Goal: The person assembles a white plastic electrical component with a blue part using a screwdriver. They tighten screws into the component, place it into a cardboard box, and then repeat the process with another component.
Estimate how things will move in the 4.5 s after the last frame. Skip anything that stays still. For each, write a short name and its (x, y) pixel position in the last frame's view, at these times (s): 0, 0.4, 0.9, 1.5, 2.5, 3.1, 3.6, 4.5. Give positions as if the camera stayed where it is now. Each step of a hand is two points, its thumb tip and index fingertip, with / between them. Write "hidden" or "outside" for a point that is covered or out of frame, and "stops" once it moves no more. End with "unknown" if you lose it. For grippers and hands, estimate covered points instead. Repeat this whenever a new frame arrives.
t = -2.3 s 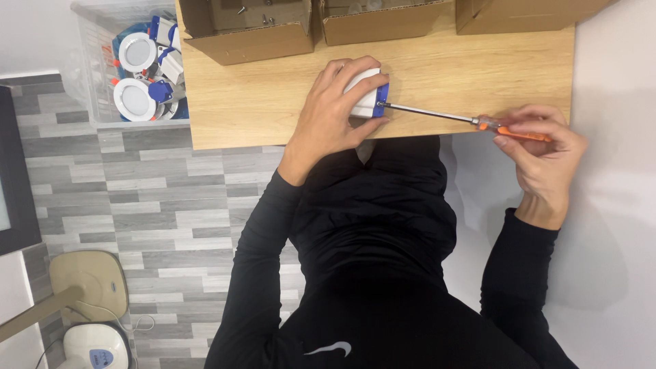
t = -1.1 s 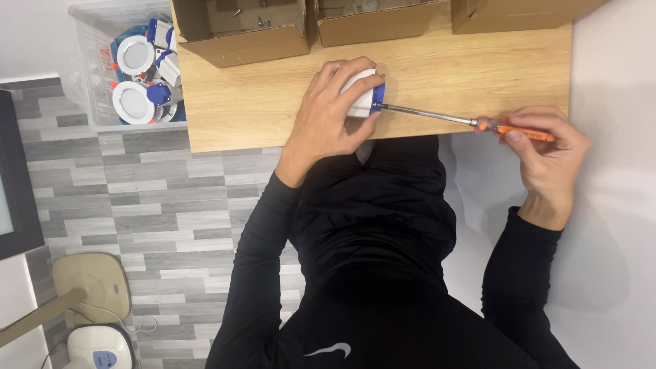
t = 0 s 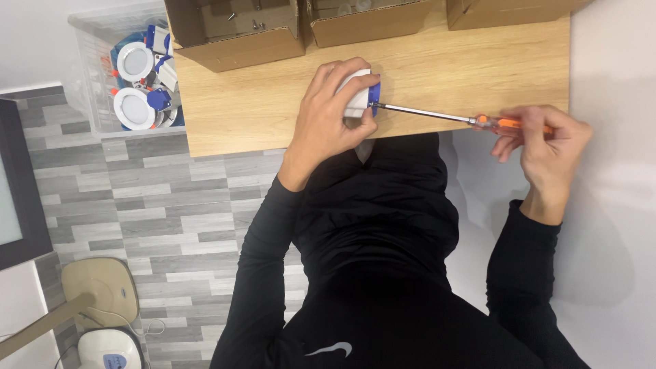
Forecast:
orange-handled screwdriver: (478, 121) (479, 118) (477, 119) (484, 117) (499, 107) (497, 104) (488, 114) (481, 118)
left hand: (365, 109)/(376, 82) (365, 108)/(375, 82) (365, 109)/(374, 82) (374, 103)/(374, 81) (274, 15)/(258, 6) (383, 112)/(364, 73) (378, 109)/(369, 84) (378, 108)/(383, 92)
right hand: (527, 108)/(509, 113) (508, 128)/(519, 124) (511, 119)/(511, 115) (509, 131)/(521, 129) (525, 133)/(546, 123) (556, 111)/(559, 107) (547, 116)/(548, 112) (536, 116)/(529, 115)

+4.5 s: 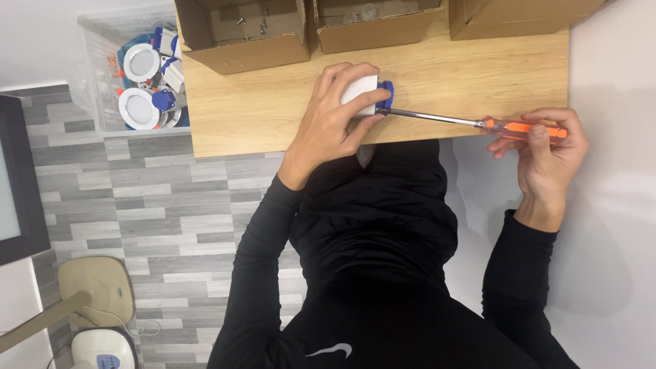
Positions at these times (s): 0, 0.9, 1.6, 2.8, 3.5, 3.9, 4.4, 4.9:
right hand: (536, 123)/(529, 122) (498, 144)/(520, 136) (502, 141)/(519, 133) (505, 138)/(516, 131) (503, 137)/(516, 131) (523, 116)/(508, 124) (511, 135)/(519, 122) (502, 141)/(522, 131)

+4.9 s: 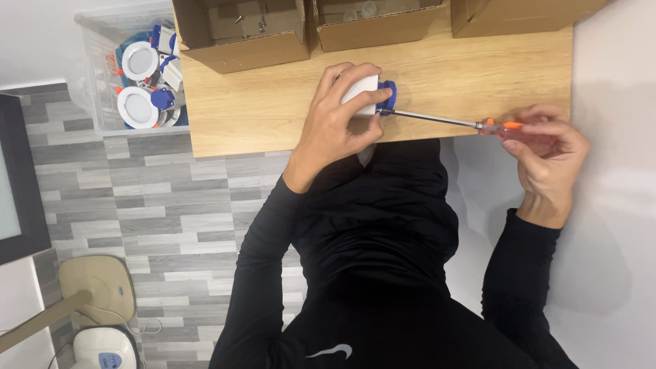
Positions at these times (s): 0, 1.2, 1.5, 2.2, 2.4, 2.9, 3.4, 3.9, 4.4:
orange-handled screwdriver: (481, 126) (492, 125) (495, 122) (499, 115) (493, 120) (484, 126) (478, 126) stops
left hand: (375, 110)/(385, 96) (373, 102)/(371, 95) (277, 25)/(275, 17) (390, 117)/(375, 80) (387, 115)/(376, 82) (383, 118)/(378, 103) (383, 116)/(382, 102) stops
right hand: (504, 141)/(524, 131) (530, 142)/(539, 133) (531, 140)/(543, 132) (552, 129)/(554, 121) (548, 129)/(549, 122) (534, 129)/(536, 125) (527, 128)/(528, 124) (511, 131)/(514, 125) (511, 142)/(515, 129)

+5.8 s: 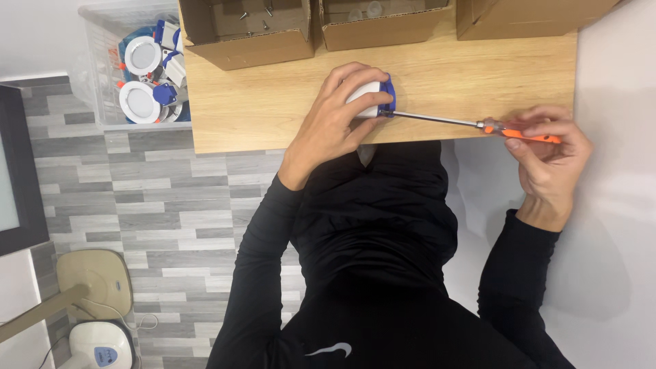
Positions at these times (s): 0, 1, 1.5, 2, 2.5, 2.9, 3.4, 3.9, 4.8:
right hand: (509, 141)/(525, 134) (503, 134)/(522, 121) (508, 136)/(520, 130) (515, 130)/(512, 130) (529, 129)/(516, 122) (510, 135)/(524, 129) (514, 132)/(514, 130) (502, 146)/(519, 136) (521, 152)/(531, 142)

